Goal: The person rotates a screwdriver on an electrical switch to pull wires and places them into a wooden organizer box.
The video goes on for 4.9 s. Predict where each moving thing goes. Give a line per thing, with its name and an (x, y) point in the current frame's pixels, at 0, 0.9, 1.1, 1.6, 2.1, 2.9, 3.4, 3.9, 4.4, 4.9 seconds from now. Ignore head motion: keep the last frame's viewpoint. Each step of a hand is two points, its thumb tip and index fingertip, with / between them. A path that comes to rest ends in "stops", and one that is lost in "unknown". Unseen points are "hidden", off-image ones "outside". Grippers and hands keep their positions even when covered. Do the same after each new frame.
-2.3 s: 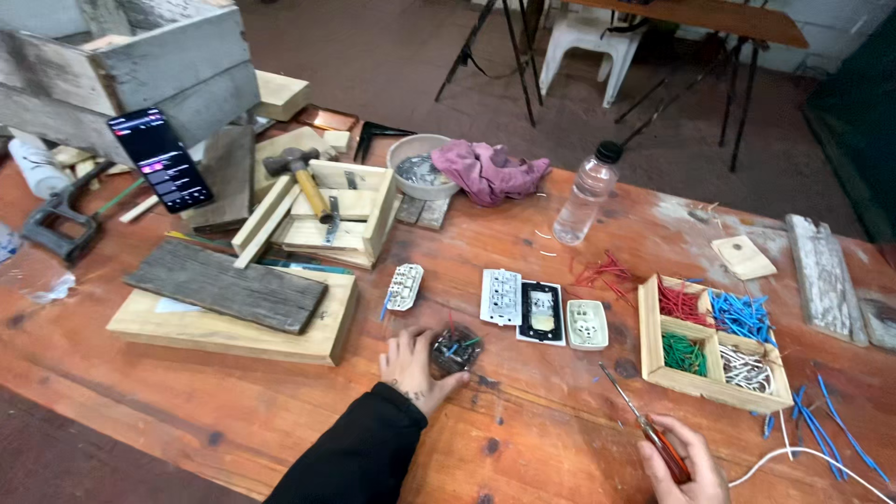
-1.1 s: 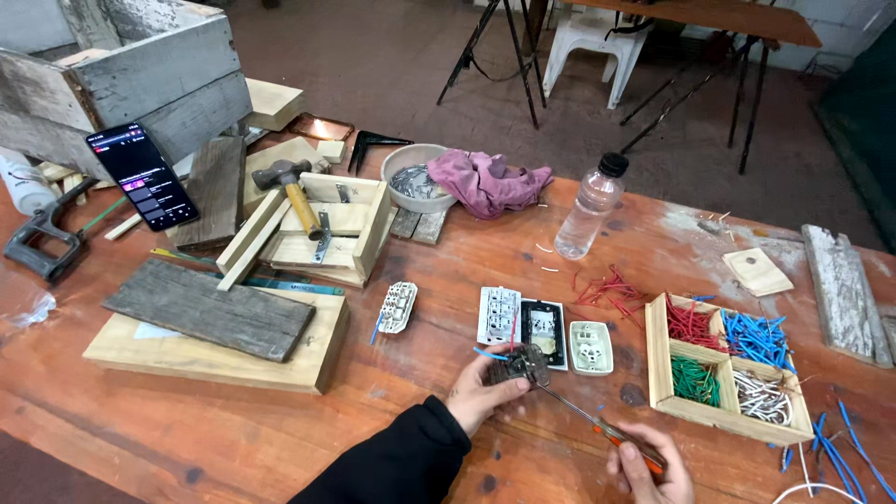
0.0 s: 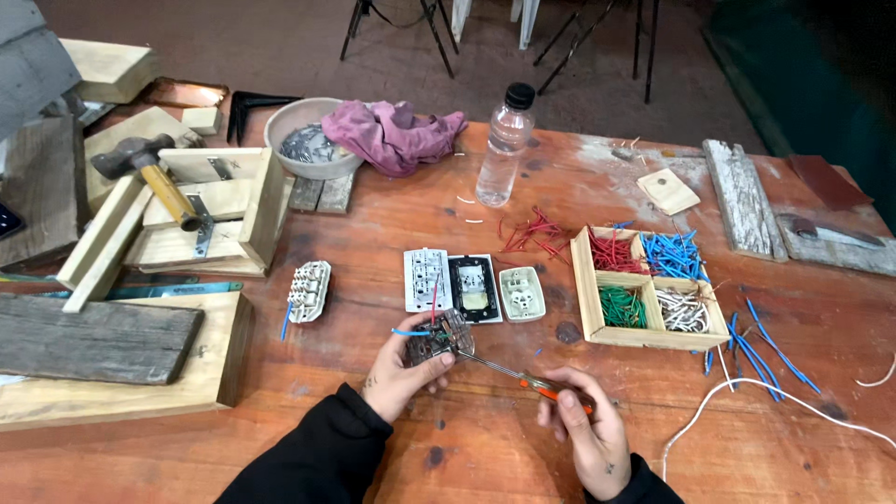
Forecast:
transparent electrical switch: (440, 337) (446, 349) (449, 350) (447, 347) (457, 357) (460, 358) (456, 359) (448, 352) (451, 356) (453, 359)
orange-handled screwdriver: (529, 382) (520, 384) (525, 386) (513, 392) (533, 394) stops
short green wire: (440, 333) (459, 351) (457, 349) (454, 346) (462, 365) (459, 362) (461, 365) (458, 357) (457, 360) (464, 362)
short blue wire: (410, 332) (429, 345) (427, 343) (420, 342) (428, 357) (427, 355) (426, 360) (424, 356) (423, 355) (431, 360)
short red wire: (434, 301) (450, 315) (451, 313) (445, 312) (452, 326) (452, 326) (448, 328) (443, 323) (446, 325) (451, 329)
left hand: (450, 357)/(438, 317) (461, 372)/(452, 326) (462, 374)/(452, 330) (458, 371)/(448, 325) (466, 386)/(458, 335) (466, 386)/(461, 338) (466, 387)/(459, 336) (463, 378)/(448, 331) (463, 383)/(455, 334) (465, 384)/(454, 337)
right hand: (565, 396)/(548, 375) (553, 396)/(536, 382) (547, 400)/(541, 381) (549, 417)/(520, 408) (565, 412)/(570, 398) (557, 424)/(550, 411) (562, 415)/(564, 387) (535, 407)/(529, 381) (561, 422)/(552, 384) (533, 407)/(532, 384)

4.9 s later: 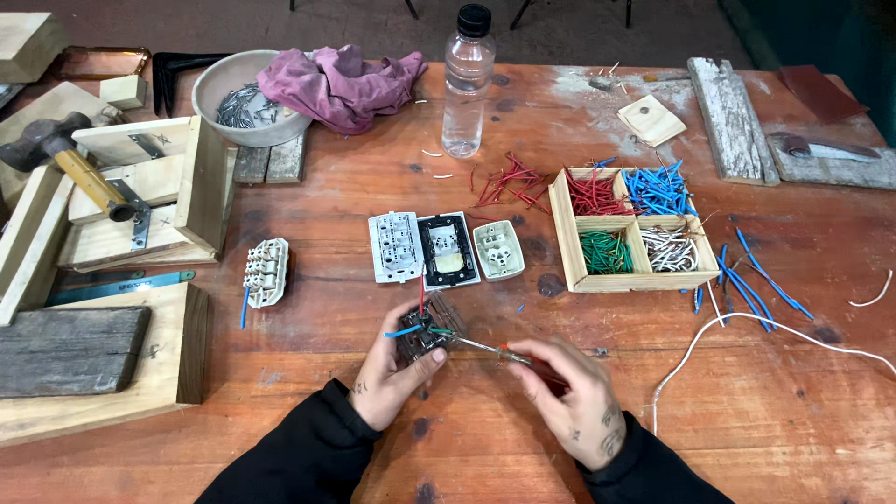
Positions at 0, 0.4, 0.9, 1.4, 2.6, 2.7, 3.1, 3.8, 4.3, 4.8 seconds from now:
orange-handled screwdriver: (507, 354) (509, 364) (504, 353) (514, 347) (521, 342) (520, 342) (519, 348) (512, 353) (511, 352) (503, 367)
right hand: (513, 370)/(511, 347) (531, 394)/(530, 367) (525, 372)/(515, 347) (553, 344)/(537, 341) (551, 359)/(554, 336) (557, 359)/(548, 343) (550, 364)/(544, 353) (559, 379)/(550, 354) (559, 376)/(550, 356) (525, 386)/(523, 357)

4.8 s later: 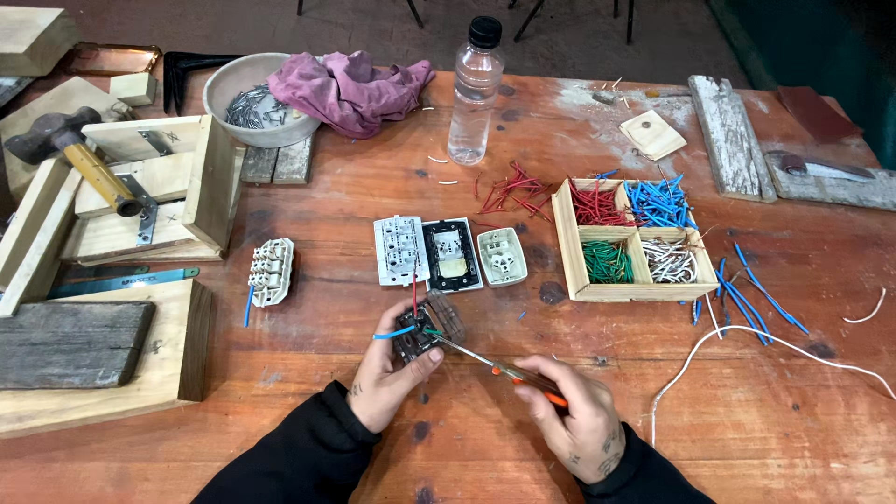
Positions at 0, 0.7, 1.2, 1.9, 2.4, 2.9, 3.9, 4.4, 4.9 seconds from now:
transparent electrical switch: (426, 328) (431, 329) (434, 333) (440, 334) (438, 336) (445, 351) (457, 361) (448, 337) (484, 347)
orange-handled screwdriver: (504, 371) (508, 358) (510, 365) (516, 370) (518, 367) (578, 423) (635, 389) (656, 389) (542, 387)
short green wire: (433, 333) (441, 331) (438, 334) (442, 341) (440, 340) (472, 366) (637, 278) hidden hidden
short blue wire: (395, 333) (401, 330) (400, 330) (403, 336) (400, 336) (436, 371) (446, 372) (428, 343) (482, 381)
short red wire: (414, 297) (422, 297) (425, 300) (428, 304) (425, 302) (460, 335) (469, 331) (436, 304) (455, 345)
left hand: (438, 355)/(423, 305) (440, 357)/(430, 310) (440, 358)/(431, 313) (444, 364)/(436, 314) (442, 364)/(435, 315) (455, 375)/(436, 315) (468, 390)/(459, 326) (451, 374)/(437, 309) (475, 404)/(452, 345)
right hand: (526, 391)/(524, 362) (530, 387)/(520, 366) (542, 391)/(534, 382) (555, 386)/(545, 370) (544, 392)/(537, 375) (563, 367)/(541, 362) (642, 306)/(626, 318) (640, 307)/(630, 306) (509, 375)/(500, 366)

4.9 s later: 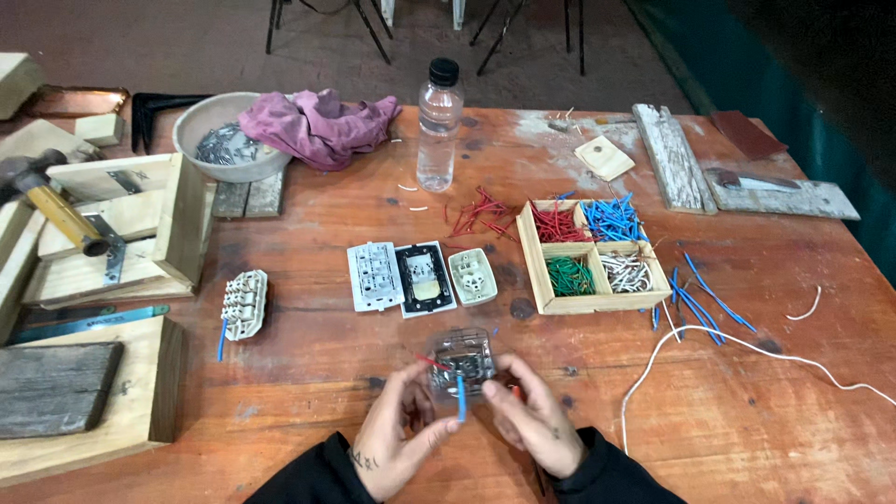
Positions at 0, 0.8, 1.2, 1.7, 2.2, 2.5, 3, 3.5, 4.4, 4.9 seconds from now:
transparent electrical switch: (461, 364) (466, 447) (430, 390) (419, 365) (410, 361) (411, 363) (417, 378) (412, 372) (410, 380) (403, 374)
orange-handled screwdriver: (518, 399) hidden hidden (524, 369) (493, 375) (487, 376) (489, 380) (485, 380) (478, 380) (484, 391)
short blue wire: (461, 398) (461, 418) (406, 364) (409, 361) (401, 356) (405, 357) (411, 361) (402, 353) (408, 362) (406, 369)
short red wire: (433, 364) (442, 466) (408, 414) (424, 407) (422, 398) (429, 398) (429, 405) (423, 402) (423, 403) (425, 413)
left hand: (455, 421)/(430, 365) (447, 423)/(462, 410) (407, 379)/(432, 361) (404, 370)/(413, 344) (396, 367)/(403, 341) (397, 366)/(406, 342) (401, 364)/(416, 354) (397, 359)/(414, 350) (399, 365)/(414, 354) (394, 367)/(409, 358)
right hand: (486, 389)/(477, 382) (482, 399)/(466, 387) (525, 370)/(520, 364) (557, 374)/(558, 356) (520, 391)/(524, 367) (514, 390)/(517, 366) (517, 385)/(511, 371) (506, 402)/(499, 389) (512, 384)/(485, 368) (508, 378)/(472, 397)

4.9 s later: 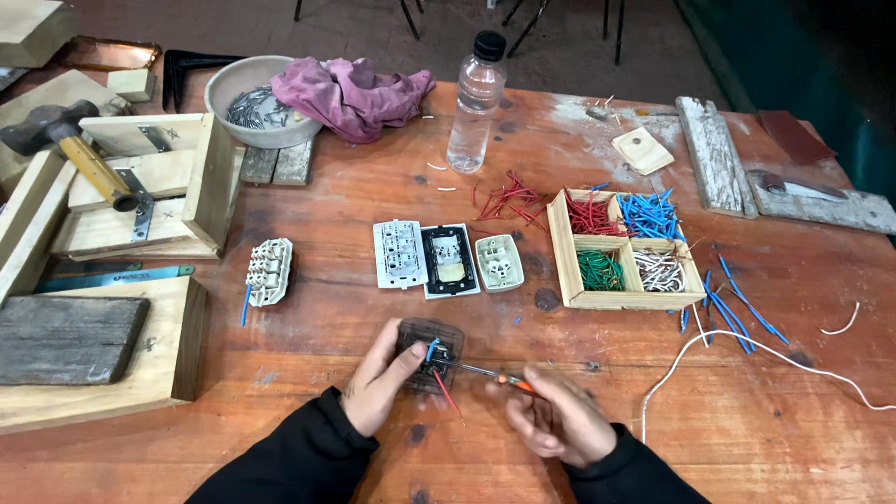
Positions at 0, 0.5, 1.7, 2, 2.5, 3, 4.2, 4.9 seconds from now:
orange-handled screwdriver: (507, 379) (496, 404) (478, 385) (504, 385) (500, 378) (506, 369) (504, 376) (511, 363)
short blue wire: (431, 350) (431, 350) (434, 348) (437, 345) (429, 338) (436, 331) (439, 335) (442, 340)
short red wire: (448, 396) (437, 400) (441, 393) (445, 391) (443, 383) (453, 374) (450, 381) (455, 384)
right hand: (532, 368)/(493, 385) (501, 426)/(495, 393) (520, 399)/(491, 380) (543, 395)/(524, 372) (515, 397)/(508, 372) (550, 385)/(544, 355) (532, 388)/(526, 374) (543, 377)/(539, 370)

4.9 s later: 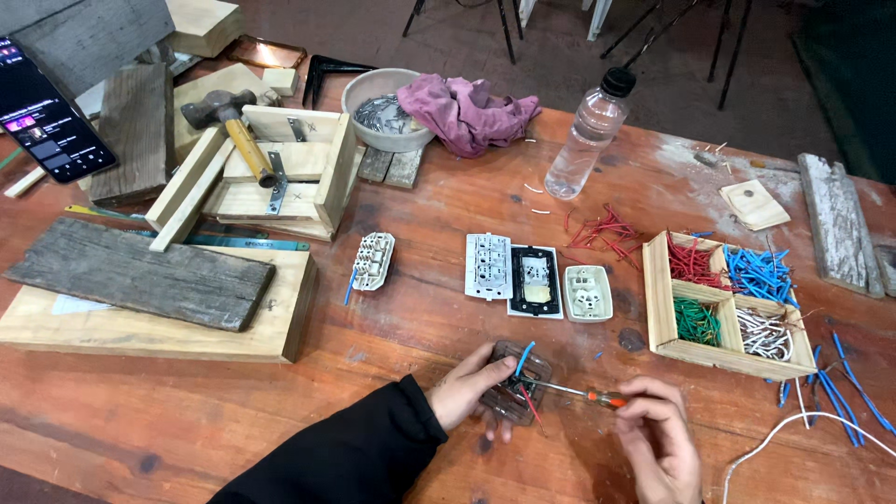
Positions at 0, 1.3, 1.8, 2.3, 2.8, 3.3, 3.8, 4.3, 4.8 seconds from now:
transparent electrical switch: (515, 382) (514, 379) (511, 373) (509, 380) (509, 381) (511, 389) (514, 385) (531, 430) (531, 425)
orange-handled screwdriver: (594, 396) (604, 410) (586, 398) (587, 405) (586, 420) (591, 417) (600, 406) (615, 456) (621, 461)
short blue wire: (524, 358) (523, 354) (520, 351) (515, 359) (510, 362) (511, 374) (516, 370) (569, 435) (558, 441)
short red wire: (531, 405) (530, 402) (528, 396) (519, 406) (514, 409) (513, 421) (521, 408) (561, 481) (551, 472)
left hand: (515, 361)/(518, 368) (513, 360)/(515, 367) (510, 357)/(511, 363) (506, 362)/(513, 365) (504, 365)/(513, 365) (508, 373)/(518, 370) (511, 371)/(517, 368) (547, 435)/(515, 421) (542, 425)/(515, 408)
right hand: (628, 419)/(624, 410) (623, 431)/(624, 411) (616, 424)/(614, 407) (614, 435)/(610, 412) (616, 458)/(604, 439) (628, 460)/(617, 438) (638, 437)/(649, 406) (577, 454)/(574, 426) (573, 450)/(576, 441)

